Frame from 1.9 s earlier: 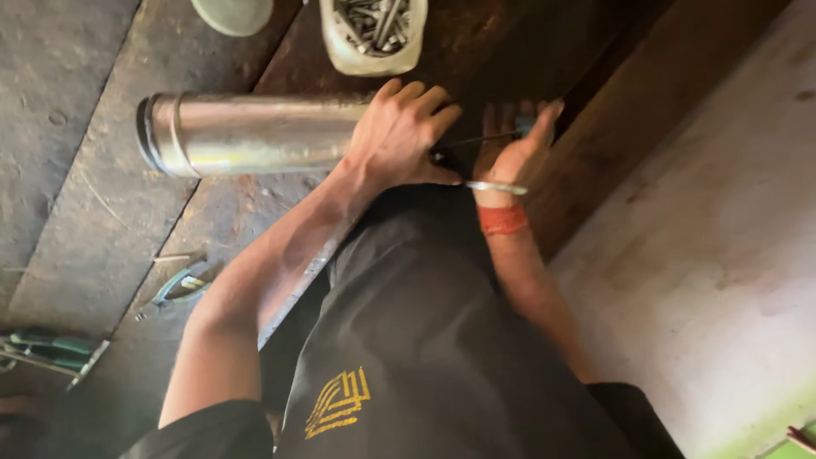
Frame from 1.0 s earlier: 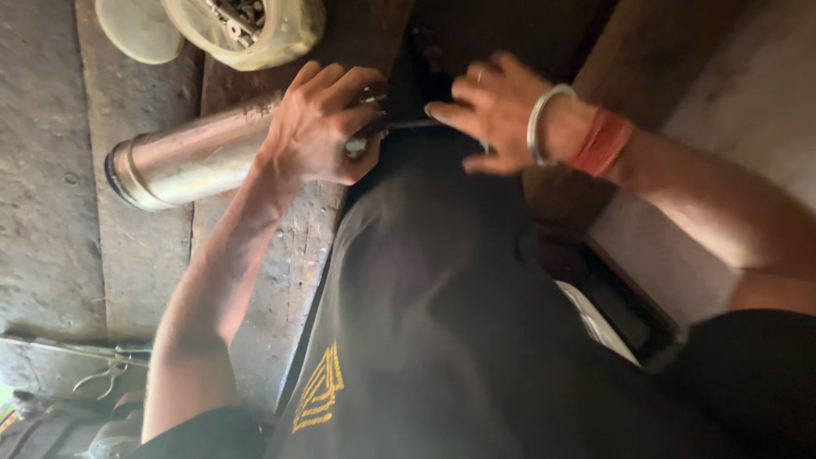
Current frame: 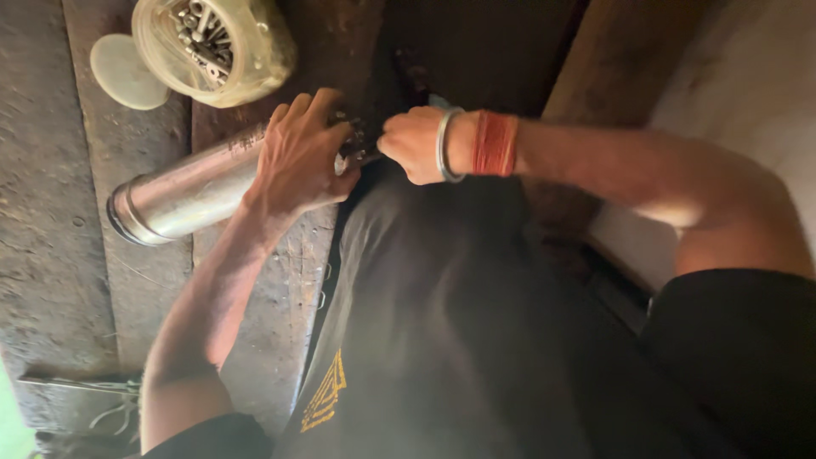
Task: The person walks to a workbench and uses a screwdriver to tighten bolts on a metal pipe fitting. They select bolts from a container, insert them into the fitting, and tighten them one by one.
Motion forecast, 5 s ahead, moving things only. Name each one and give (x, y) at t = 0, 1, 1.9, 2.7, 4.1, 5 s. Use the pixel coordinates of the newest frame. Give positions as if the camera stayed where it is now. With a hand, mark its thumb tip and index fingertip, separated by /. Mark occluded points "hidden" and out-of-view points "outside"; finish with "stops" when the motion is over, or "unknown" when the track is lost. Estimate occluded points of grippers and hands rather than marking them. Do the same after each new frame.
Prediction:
steel cylindrical pipe fitting: (229, 176) (238, 177) (236, 188) (241, 184) (216, 220) (216, 220)
blue T-handle screwdriver: (385, 150) (403, 138) (404, 139) (412, 127) (390, 130) (420, 133)
left hand: (352, 163)/(352, 136) (363, 168)/(360, 138) (369, 167)/(360, 148) (372, 167)/(363, 147) (286, 144)/(280, 134) (175, 159)/(168, 150)
right hand: (414, 158)/(405, 148) (409, 142)/(404, 139) (416, 145)/(412, 140) (406, 143)/(401, 133) (370, 153)/(370, 143) (405, 137)/(405, 122)

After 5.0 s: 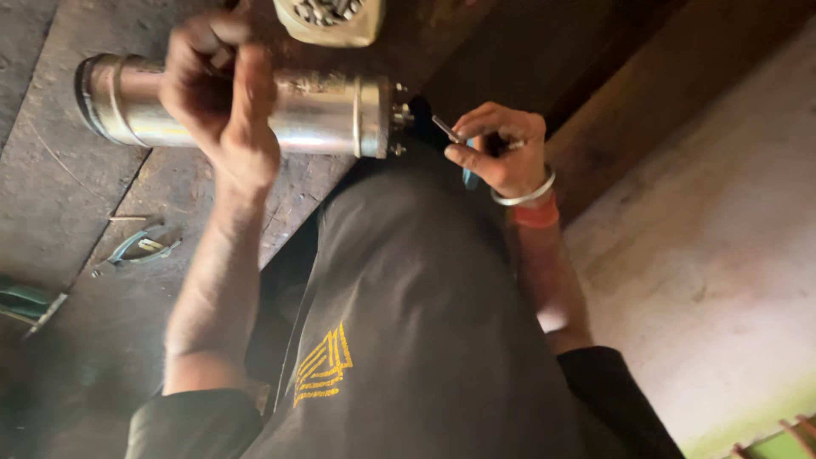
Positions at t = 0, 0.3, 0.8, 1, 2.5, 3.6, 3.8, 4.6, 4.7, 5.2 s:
blue T-handle screwdriver: (472, 156) (489, 142) (514, 125) (509, 135) (496, 114) (484, 185) (491, 168) (468, 169) (477, 169) (515, 177)
small steel bolt: hidden hidden hidden hidden (365, 12) (400, 117) (397, 104) (414, 92) (425, 99) (434, 137)
left hand: (256, 49)/(255, 37) (298, 36)/(304, 13) (395, 27)/(395, 28) (390, 20)/(390, 20) (328, 45)/(340, 33) (372, 99)/(395, 77) (371, 94)/(389, 78) (425, 102)/(423, 94) (436, 109)/(438, 102) (448, 139)/(461, 147)
right hand: (455, 152)/(464, 140) (480, 136)/(484, 126) (507, 115)/(507, 105) (498, 120)/(499, 110) (472, 107)/(489, 96) (501, 176)/(491, 162) (508, 167)/(492, 162) (471, 181)/(478, 180) (478, 179)/(491, 178) (517, 200)/(512, 164)

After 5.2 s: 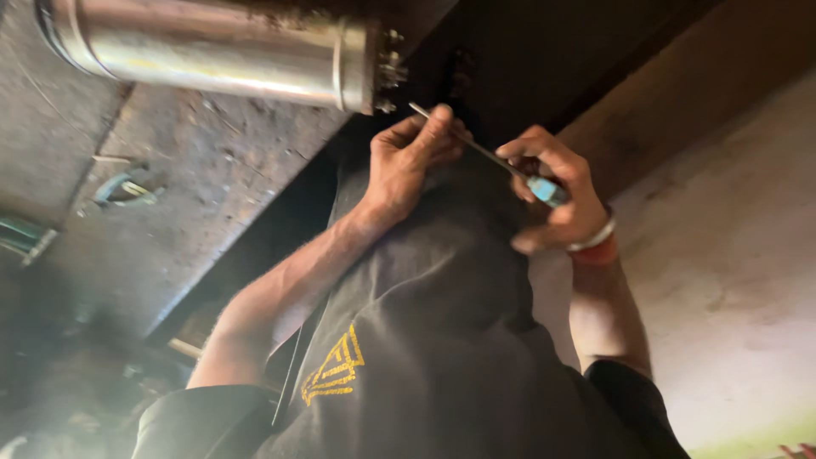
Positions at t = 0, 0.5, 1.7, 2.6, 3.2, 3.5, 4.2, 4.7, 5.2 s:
steel cylindrical pipe fitting: (214, 47) (214, 47) (214, 47) (237, 66) (232, 68) (233, 75) (236, 85) stops
blue T-handle screwdriver: (504, 164) (479, 121) (466, 106) (461, 107) (468, 103) (463, 123) (466, 121) (459, 118) (460, 113)
small steel bolt: (420, 111) (388, 101) (396, 96) (399, 102) (402, 101) (400, 113) (404, 107) (395, 106) (392, 108)
left hand: (436, 114)/(452, 124) (397, 101)/(414, 88) (438, 108)/(442, 91) (373, 100)/(372, 21) (374, 100)/(370, 30) (379, 97)/(376, 35) (379, 86)/(366, 33) (378, 92)/(368, 32) (377, 96)/(369, 31)
right hand: (503, 190)/(501, 150) (482, 129)/(481, 112) (487, 139)/(493, 109) (495, 72)/(484, 97) (501, 58)/(474, 81) (493, 142)/(508, 91) (525, 86)/(506, 110) (504, 114)/(493, 119) (507, 108)/(500, 90)

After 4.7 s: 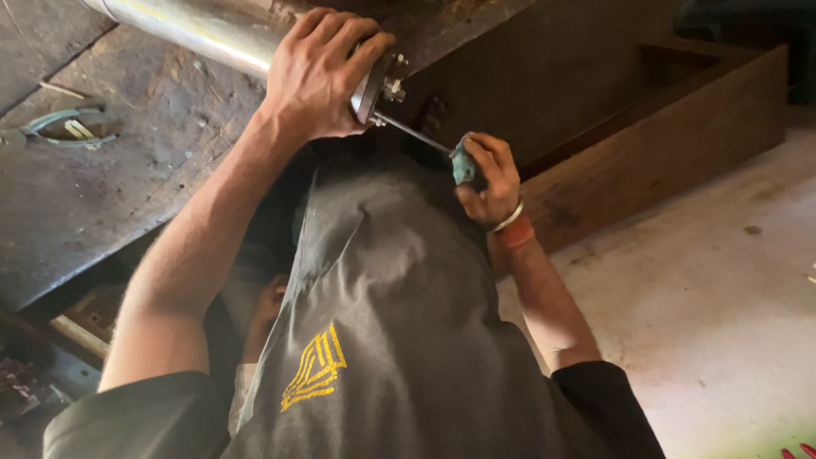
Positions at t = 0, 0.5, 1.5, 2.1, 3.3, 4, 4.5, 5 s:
steel cylindrical pipe fitting: (229, 33) (232, 39) (230, 38) (228, 37) (235, 32) (236, 32) (221, 16) (224, 17)
left hand: (369, 98)/(382, 40) (367, 101)/(382, 40) (389, 112)/(390, 43) (393, 116)/(391, 41) (382, 107)/(388, 39) (377, 106)/(386, 35) (358, 111)/(387, 37) (361, 105)/(393, 41)
right hand: (480, 155)/(463, 155) (484, 149)/(477, 132) (477, 147)/(467, 143) (479, 158)/(481, 132) (472, 148)/(465, 139) (483, 119)/(452, 150) (473, 131)/(470, 106) (433, 181)/(481, 110)

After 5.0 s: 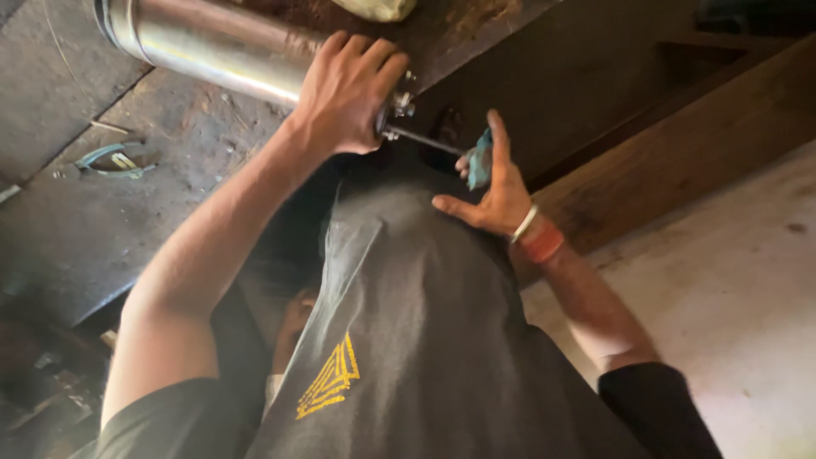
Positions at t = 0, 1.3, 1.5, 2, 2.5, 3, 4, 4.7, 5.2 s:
steel cylindrical pipe fitting: (242, 56) (272, 50) (277, 48) (289, 62) (264, 58) (274, 52) (281, 47) (311, 63) (297, 78)
blue T-handle screwdriver: (453, 150) (457, 149) (451, 149) (445, 161) (441, 159) (448, 152) (439, 142) (434, 177) (454, 160)
small steel bolt: (391, 129) (399, 127) (403, 127) (393, 145) (390, 142) (386, 133) (392, 123) (385, 157) (401, 143)
left hand: (372, 123)/(397, 60) (381, 133)/(408, 54) (376, 130)/(405, 51) (373, 137)/(399, 94) (370, 140)/(398, 89) (374, 136)/(401, 76) (352, 145)/(393, 53) (379, 139)/(401, 99) (378, 138)/(411, 89)
right hand: (444, 191)/(487, 118) (469, 155)/(517, 115) (438, 165)/(454, 145) (449, 164)/(447, 156) (444, 156)/(440, 155) (444, 157)/(443, 155) (442, 150)/(430, 147) (430, 182)/(432, 178) (458, 165)/(452, 160)

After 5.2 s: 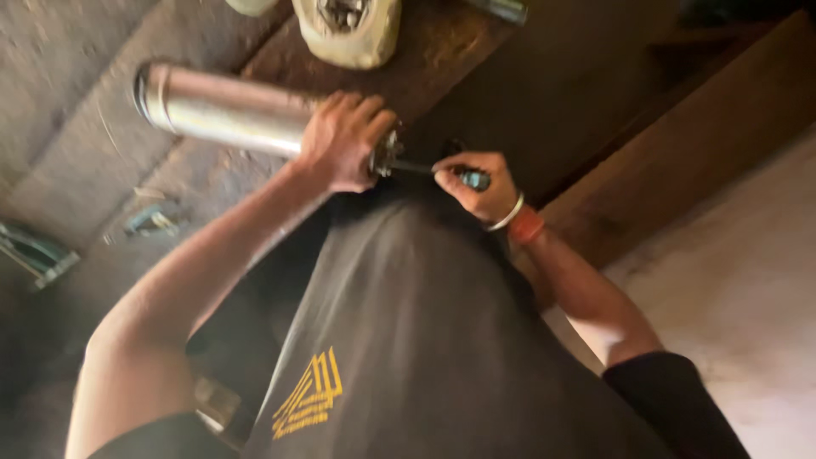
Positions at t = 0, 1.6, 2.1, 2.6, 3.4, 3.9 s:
steel cylindrical pipe fitting: (261, 119) (116, 240) (127, 229) stops
blue T-handle screwdriver: (440, 171) (458, 84) (458, 84) (458, 84) (458, 84) hidden
plastic jar of bolts: (348, 28) (348, 28) (391, 27) (428, 25) (408, 29) (422, 49)
round plastic jar lid: (251, 5) (291, 24) (356, 34) (364, 44) (371, 33) (432, 44)
left hand: (371, 163)/(390, 115) (270, 188)/(271, 172) unknown
right hand: (443, 175)/(439, 171) (366, 76)/(289, 17) (345, 71)/outside (381, 98)/outside (394, 84)/outside (435, 104)/outside

